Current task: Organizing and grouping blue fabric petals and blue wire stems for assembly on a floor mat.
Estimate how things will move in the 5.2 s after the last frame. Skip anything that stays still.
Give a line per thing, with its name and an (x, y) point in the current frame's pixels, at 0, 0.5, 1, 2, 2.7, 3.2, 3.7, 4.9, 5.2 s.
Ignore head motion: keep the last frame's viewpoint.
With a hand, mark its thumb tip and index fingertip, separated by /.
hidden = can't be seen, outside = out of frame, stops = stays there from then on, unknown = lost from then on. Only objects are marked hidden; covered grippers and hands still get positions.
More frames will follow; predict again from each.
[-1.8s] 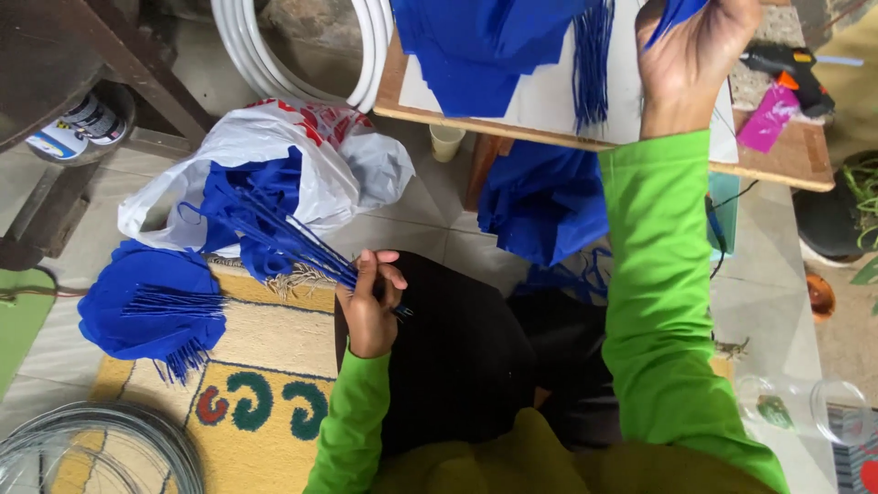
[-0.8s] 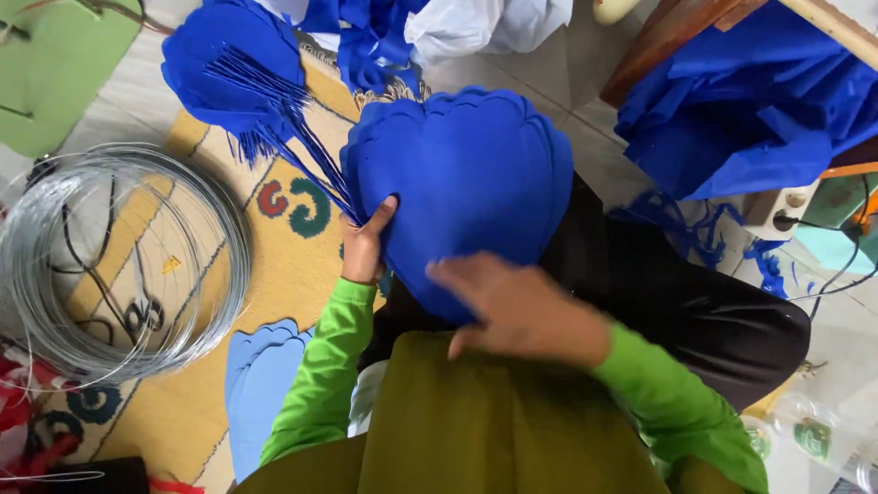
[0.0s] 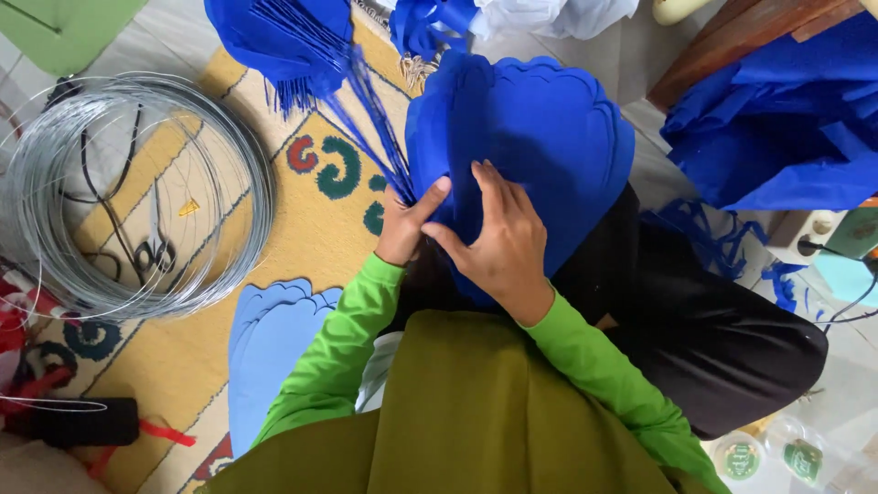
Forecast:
stack of large dark blue fabric petals: (510, 158) (513, 162) (527, 159) (527, 161) (534, 162) (546, 160) stops
bundle of blue wire stems: (377, 130) (375, 130) (383, 131) (385, 132) (394, 136) (422, 133) (412, 127) (401, 127) (399, 130)
left hand: (450, 182)/(442, 164) (458, 181)/(451, 169) (463, 178)/(454, 158) (459, 180)/(451, 163) (479, 183)/(468, 178) (498, 187)/(476, 212) (491, 188)/(477, 198) (484, 179)/(478, 182) (472, 184)/(467, 191)
right hand: (421, 224)/(476, 163) (492, 187)/(512, 215) (523, 180)/(593, 151) (512, 184)/(515, 203) (521, 180)/(552, 187) (513, 190)/(516, 213) (524, 178)/(526, 197) (527, 181)/(536, 191) (548, 182)/(567, 170)

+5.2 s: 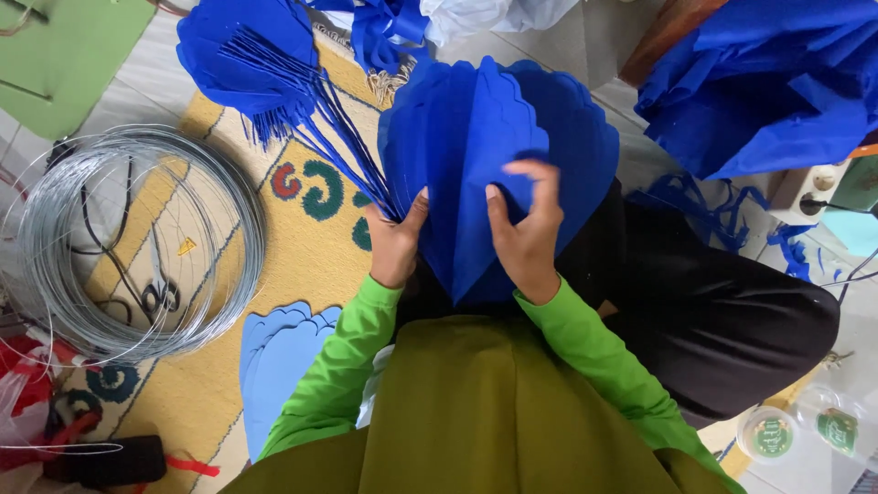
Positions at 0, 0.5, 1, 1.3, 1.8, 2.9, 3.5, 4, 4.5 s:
stack of large dark blue fabric petals: (487, 162) (501, 163) (504, 159) (507, 161) (498, 162) (521, 162) (515, 161) (518, 162) (505, 164)
bundle of blue wire stems: (350, 154) (373, 161) (380, 161) (389, 163) (354, 151) (383, 151) (386, 161) (398, 162) (339, 160)
left hand: (429, 193)/(425, 201) (446, 192)/(435, 225) (460, 196)/(443, 228) (467, 201)/(446, 229) (432, 189)/(424, 221) (440, 190)/(435, 226) (462, 197)/(445, 231) (467, 202)/(453, 231) (428, 194)/(423, 218)
right hand: (492, 181)/(508, 167) (473, 188)/(482, 204) (477, 189)/(475, 173) (473, 190)/(476, 206) (480, 184)/(501, 216) (486, 184)/(485, 182) (507, 190)/(513, 189) (461, 208)/(489, 193) (510, 194)/(518, 221)

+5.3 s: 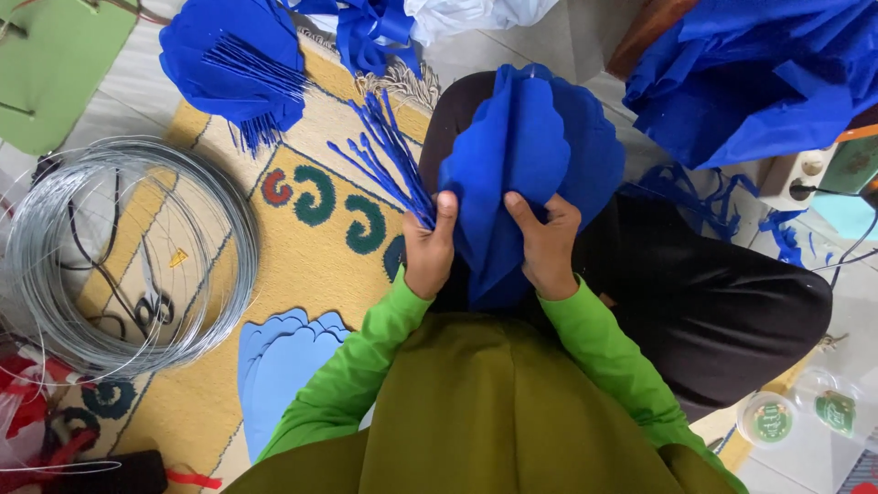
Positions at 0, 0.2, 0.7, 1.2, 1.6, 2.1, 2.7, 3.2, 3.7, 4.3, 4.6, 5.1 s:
stack of large dark blue fabric petals: (521, 162) (524, 163) (509, 167) (482, 176) (484, 170) (481, 160) (481, 165) (495, 150) (481, 107) (511, 38) (495, 38) (502, 32)
bundle of blue wire stems: (395, 165) (408, 168) (382, 180) (359, 186) (342, 162) (351, 135) (344, 119) (350, 131) (264, 133) (281, 138) (328, 164) (317, 132)
left hand: (444, 197)/(454, 218) (470, 201)/(466, 226) (437, 200)/(423, 192) (417, 201)/(403, 213) (414, 189)/(396, 207) (404, 170)/(403, 190) (361, 152)/(387, 178) (438, 167)/(414, 156) (408, 139)/(374, 105) (452, 53)/(435, 62) (443, 90)/(431, 82) (433, 85)/(415, 65)
right hand: (504, 195)/(506, 196) (511, 191)/(512, 203) (483, 197)/(500, 208) (477, 195)/(484, 195) (490, 190)/(497, 206) (505, 151)/(512, 149) (587, 146)/(606, 97) (528, 174)/(553, 147) (558, 153)/(613, 105) (585, 49)/(612, 100) (554, 106)/(577, 127) (552, 89)/(594, 49)

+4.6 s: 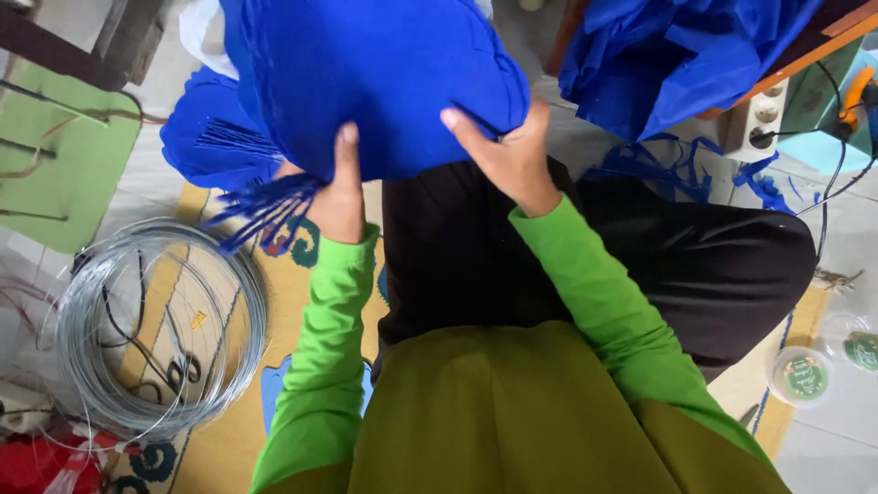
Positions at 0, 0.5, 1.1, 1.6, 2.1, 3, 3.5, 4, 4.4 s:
stack of large dark blue fabric petals: (377, 75) (396, 67) (387, 44) (389, 56) (380, 46) (371, 39) (361, 30) (392, 87) (382, 87)
bundle of blue wire stems: (268, 206) (264, 184) (213, 58) (241, 24) (151, 119) (233, 252) (216, 197) (231, 45) (204, 84)
left hand: (348, 126)/(339, 122) (351, 123)/(334, 112) (331, 63)/(307, 86) (310, 36)/(310, 65) (312, 92)/(290, 77) (326, 114)/(293, 103) (300, 85)/(289, 97) (311, 75)/(317, 79) (316, 100)/(313, 101)
right hand: (449, 115)/(473, 127) (458, 101)/(480, 59) (452, 55)/(466, 44) (449, 37)/(455, 29) (457, 65)/(473, 60) (471, 73)/(502, 2) (447, 42)/(476, 67) (451, 48)/(470, 58) (448, 125)/(453, 101)

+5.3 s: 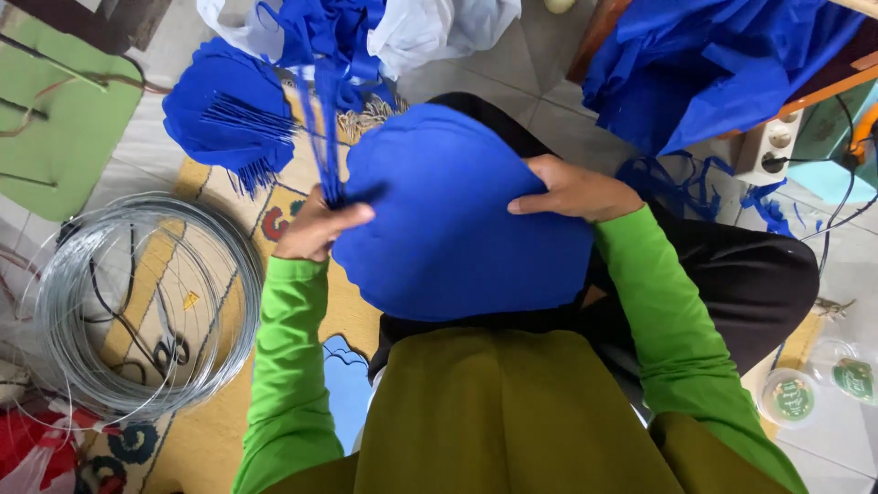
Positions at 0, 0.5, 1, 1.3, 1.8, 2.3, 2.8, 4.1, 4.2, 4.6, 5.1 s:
stack of large dark blue fabric petals: (460, 217) (446, 232) (406, 120) (397, 127) (421, 79) (434, 107) (440, 162) (415, 17) (406, 13) (272, 50) (288, 171)
bundle of blue wire stems: (322, 137) (317, 182) (208, 222) (273, 191) (256, 24) (320, 118) (310, 132) (143, 167) (117, 86) (135, 173) (268, 245)
left hand: (375, 215)/(373, 204) (387, 239)/(378, 219) (335, 177)/(312, 160) (376, 154)/(345, 138) (365, 109)/(338, 62) (347, 145)/(351, 150) (385, 170)/(376, 174) (314, 49)/(312, 65) (324, 27)/(320, 44) (227, 96)/(215, 91) (289, 214)/(272, 225)
right hand: (517, 209)/(500, 196) (538, 251)/(525, 214) (539, 172)/(552, 159) (512, 144)/(515, 115) (551, 110)/(553, 116) (474, 196)/(494, 176) (512, 221)/(510, 219) (521, 18)/(538, 17) (495, 41)/(516, 48) (369, 69)/(379, 72) (324, 170)/(331, 155)

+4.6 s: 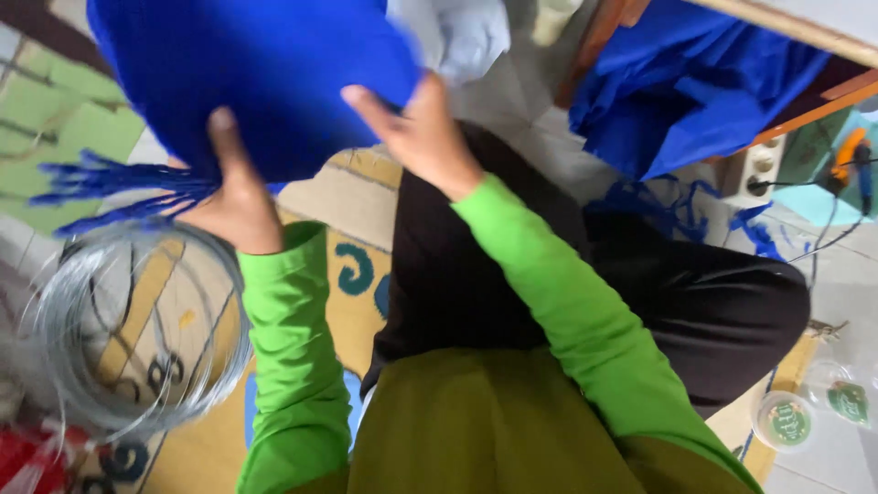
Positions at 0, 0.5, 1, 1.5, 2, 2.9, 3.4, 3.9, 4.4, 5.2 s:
stack of large dark blue fabric petals: (261, 75) (262, 191) (253, 214) (258, 221) (240, 220) (316, 252) (281, 228) (285, 217) (269, 212) (269, 212)
bundle of blue wire stems: (123, 189) (256, 262) (246, 279) (239, 287) (160, 258) (259, 274) (260, 286) (256, 296) (278, 210) (291, 198)
left hand: (216, 118)/(205, 113) (278, 231)/(261, 242) (267, 249)/(253, 255) (270, 258)/(255, 260) (236, 256)/(230, 264) (314, 283)/(310, 289) (313, 274)/(317, 288) (300, 302)/(307, 295) (341, 233)/(345, 231) (359, 254)/(334, 240)
right hand: (353, 94)/(362, 96) (313, 189)/(320, 174) (316, 201)/(322, 184) (312, 206)/(316, 188) (305, 194)/(322, 192) (374, 235)/(385, 214) (333, 193)/(340, 180) (336, 172)/(323, 145) (298, 245)/(309, 233) (322, 214)/(316, 201)

